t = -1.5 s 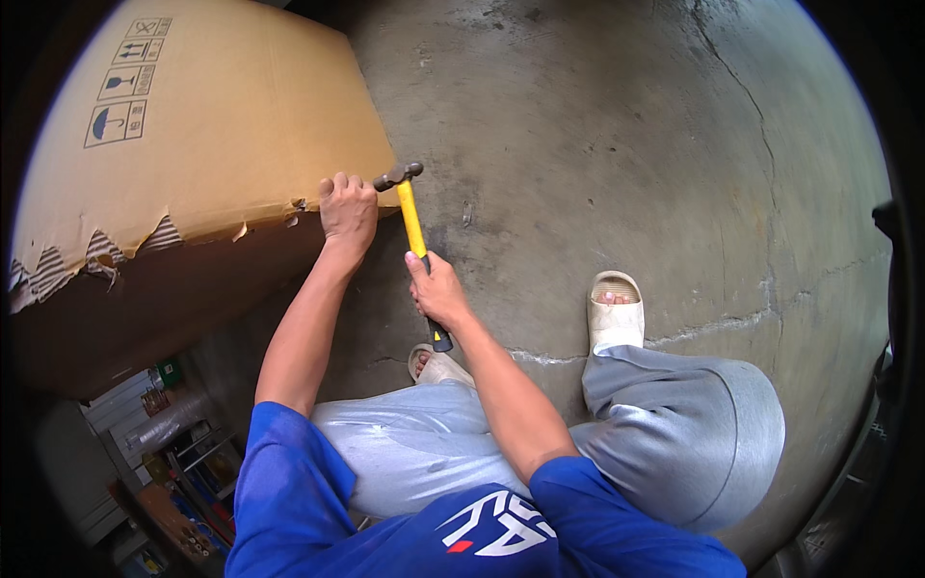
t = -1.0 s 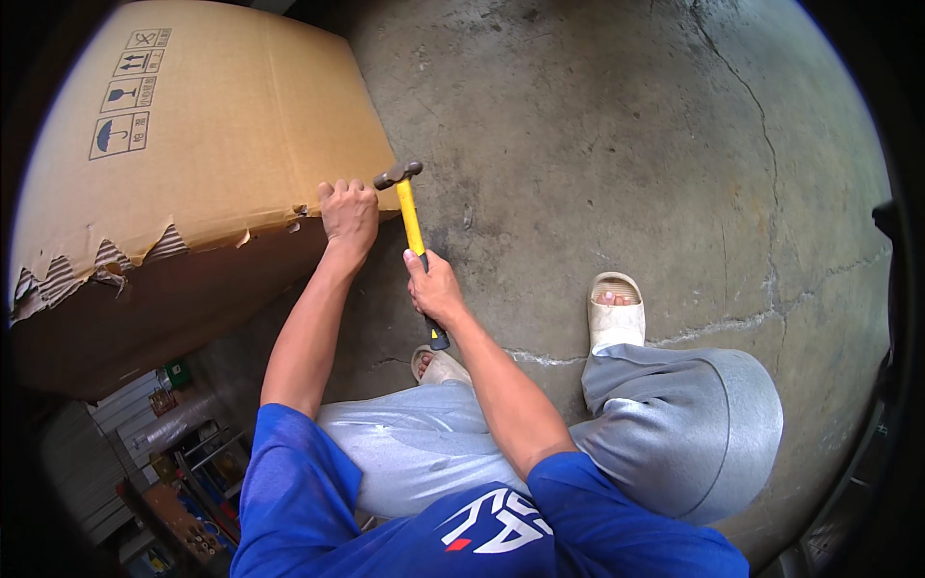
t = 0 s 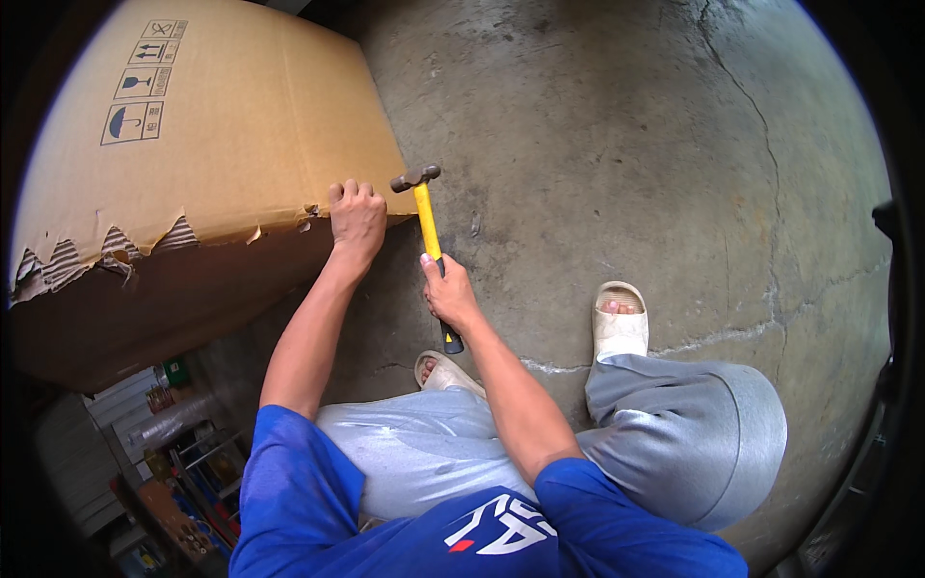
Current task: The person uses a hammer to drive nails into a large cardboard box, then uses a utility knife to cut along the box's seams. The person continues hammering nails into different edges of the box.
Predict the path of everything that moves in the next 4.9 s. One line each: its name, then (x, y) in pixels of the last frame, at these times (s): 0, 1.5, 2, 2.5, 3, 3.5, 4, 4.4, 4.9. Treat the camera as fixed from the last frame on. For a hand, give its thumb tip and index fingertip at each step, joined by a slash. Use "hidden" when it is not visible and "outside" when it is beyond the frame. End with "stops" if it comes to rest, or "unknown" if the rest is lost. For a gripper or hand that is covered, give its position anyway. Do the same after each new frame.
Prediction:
yellow-handled ball-peen hammer: (431, 238) (466, 220) (461, 226) (441, 239) (414, 249) (419, 248) (432, 239) (421, 248) (522, 218)
right hand: (425, 255)/(428, 278) (451, 238)/(446, 259) (445, 240)/(441, 261) (425, 254)/(425, 274) (415, 255)/(417, 277) (419, 250)/(420, 274) (425, 245)/(428, 267) (424, 249)/(426, 274) (511, 218)/(501, 241)

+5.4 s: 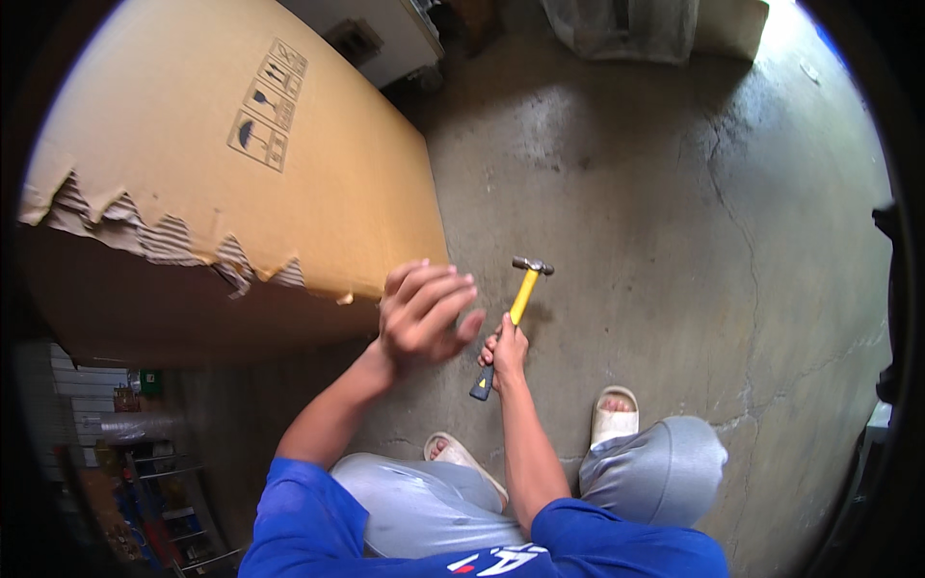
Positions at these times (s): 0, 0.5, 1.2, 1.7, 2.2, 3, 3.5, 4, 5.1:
yellow-handled ball-peen hammer: (516, 315) (535, 285) (765, 222) (493, 30) (491, 44) (362, 120) (409, 126) (429, 165) (409, 160)
right hand: (508, 313)/(497, 332) (529, 277)/(517, 321) (747, 202)/(764, 252) (479, 39)/(495, 50) (475, 50)/(498, 57) (360, 123)/(373, 131) (402, 129)/(403, 140) (419, 167)/(421, 176) (401, 162)/(404, 172)

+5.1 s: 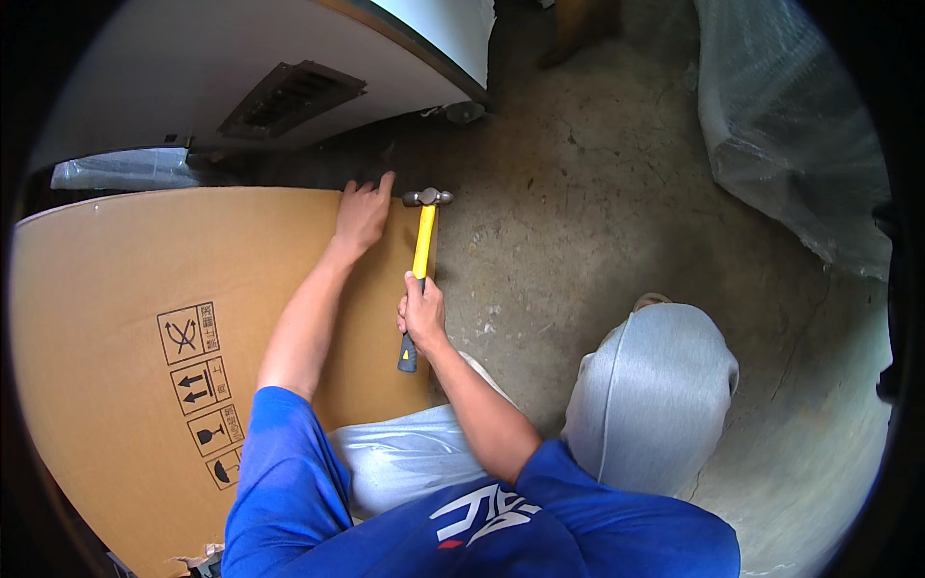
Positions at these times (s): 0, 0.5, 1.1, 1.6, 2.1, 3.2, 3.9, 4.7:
yellow-handled ball-peen hammer: (421, 266) (428, 260) (412, 264) (419, 266) (412, 267) (458, 271) (424, 265) (432, 278)
left hand: (373, 210)/(389, 174) (373, 209)/(390, 173) (373, 206)/(390, 168) (383, 209)/(372, 194) (372, 186)/(349, 202) (372, 187)/(352, 203) (373, 190)/(352, 205) (373, 195)/(353, 208)
right hand: (408, 272)/(409, 291) (413, 266)/(413, 286) (401, 271)/(404, 290) (407, 272)/(408, 291) (403, 273)/(404, 290) (437, 276)/(428, 291) (412, 271)/(409, 290) (408, 281)/(406, 297)

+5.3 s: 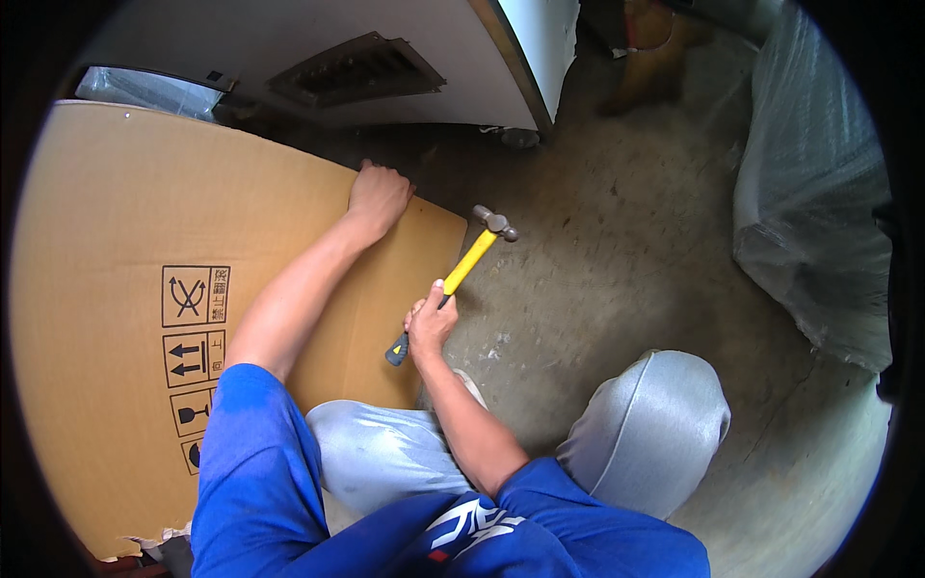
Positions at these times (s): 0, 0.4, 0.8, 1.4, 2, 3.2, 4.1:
yellow-handled ball-peen hammer: (457, 276) (445, 279) (429, 277) (454, 272) (472, 276) (550, 253) (564, 320)
left hand: (413, 189)/(388, 196) (412, 189)/(387, 198) (412, 190)/(389, 199) (402, 197)/(394, 197) (431, 183)/(423, 170) (55, 414)/(56, 411) (67, 407)/(67, 409)
right hand: (436, 279)/(427, 296) (426, 281)/(420, 298) (422, 279)/(416, 298) (439, 272)/(430, 293) (461, 273)/(451, 292) (534, 236)/(547, 270) (544, 282)/(583, 363)

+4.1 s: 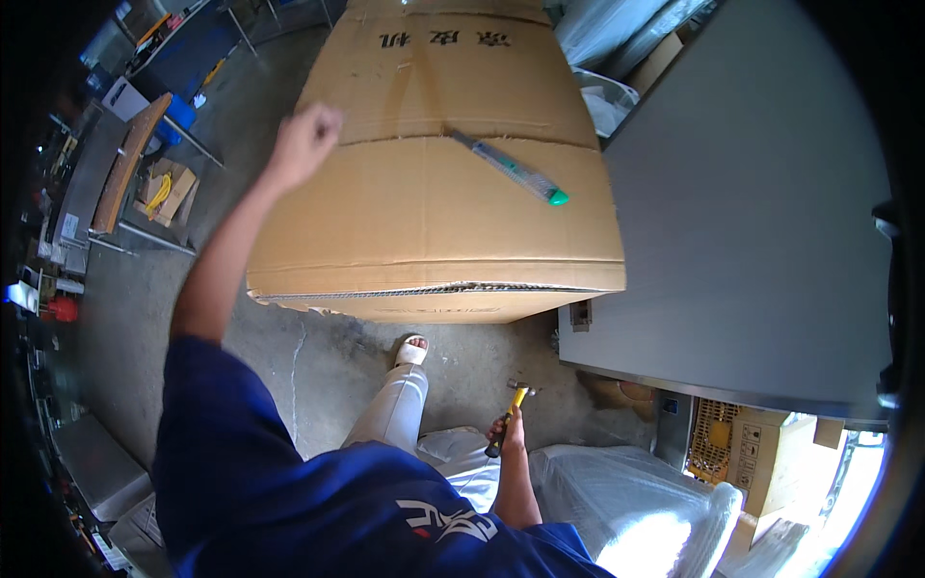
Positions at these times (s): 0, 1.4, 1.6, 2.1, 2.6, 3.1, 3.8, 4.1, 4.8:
yellow-handled ball-peen hammer: (512, 412) (499, 441) (511, 435) (422, 252) (379, 222) (386, 232) (370, 229) (352, 227) (346, 220)
left hand: (333, 129)/(329, 126) (323, 183)/(313, 159) (328, 181)/(322, 162) (279, 212)/(279, 208) (279, 221)/(274, 208) (334, 172)/(334, 169) (346, 178)/(345, 176) stops
right hand: (518, 403)/(504, 421) (492, 434)/(477, 453) (499, 426)/(486, 447) (402, 279)/(412, 300) (364, 242)/(387, 254) (375, 243)/(388, 272) (355, 238)/(373, 273) (339, 241)/(357, 264) (333, 233)/(352, 254)

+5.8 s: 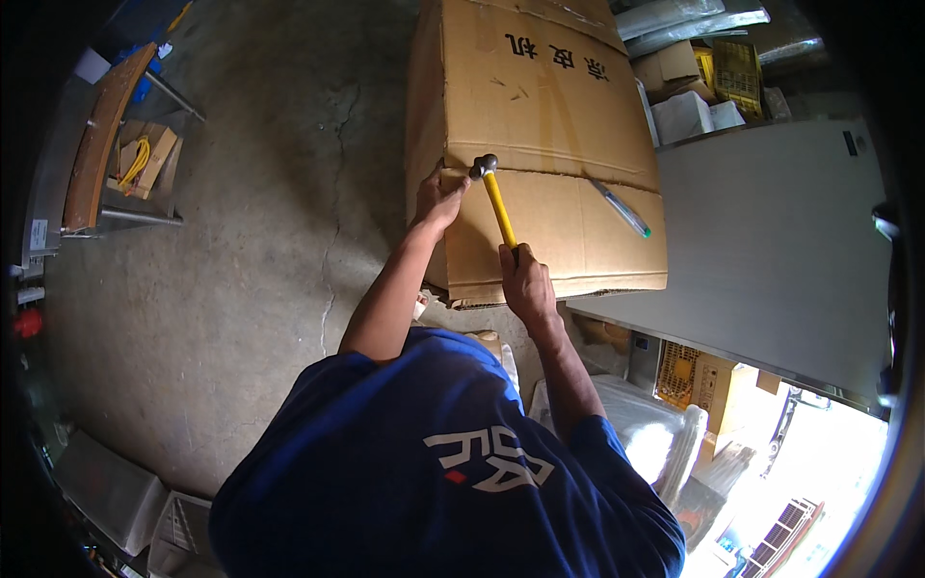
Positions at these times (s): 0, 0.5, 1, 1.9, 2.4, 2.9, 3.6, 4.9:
yellow-handled ball-peen hammer: (507, 234) (517, 237) (506, 239) (539, 270) (539, 273) (537, 271) (532, 265) (556, 357)
left hand: (467, 183)/(455, 165) (464, 180)/(456, 167) (459, 177)/(451, 169) (452, 178)/(440, 173) (448, 183)/(433, 172) (465, 188)/(460, 176) (456, 177)/(425, 137) (503, 90)/(503, 82)
right hand: (504, 250)/(514, 262) (508, 255)/(516, 267) (502, 255)/(511, 267) (530, 282)/(530, 298) (532, 283)/(530, 303) (529, 282)/(529, 303) (525, 281)/(524, 300) (546, 359)/(532, 369)

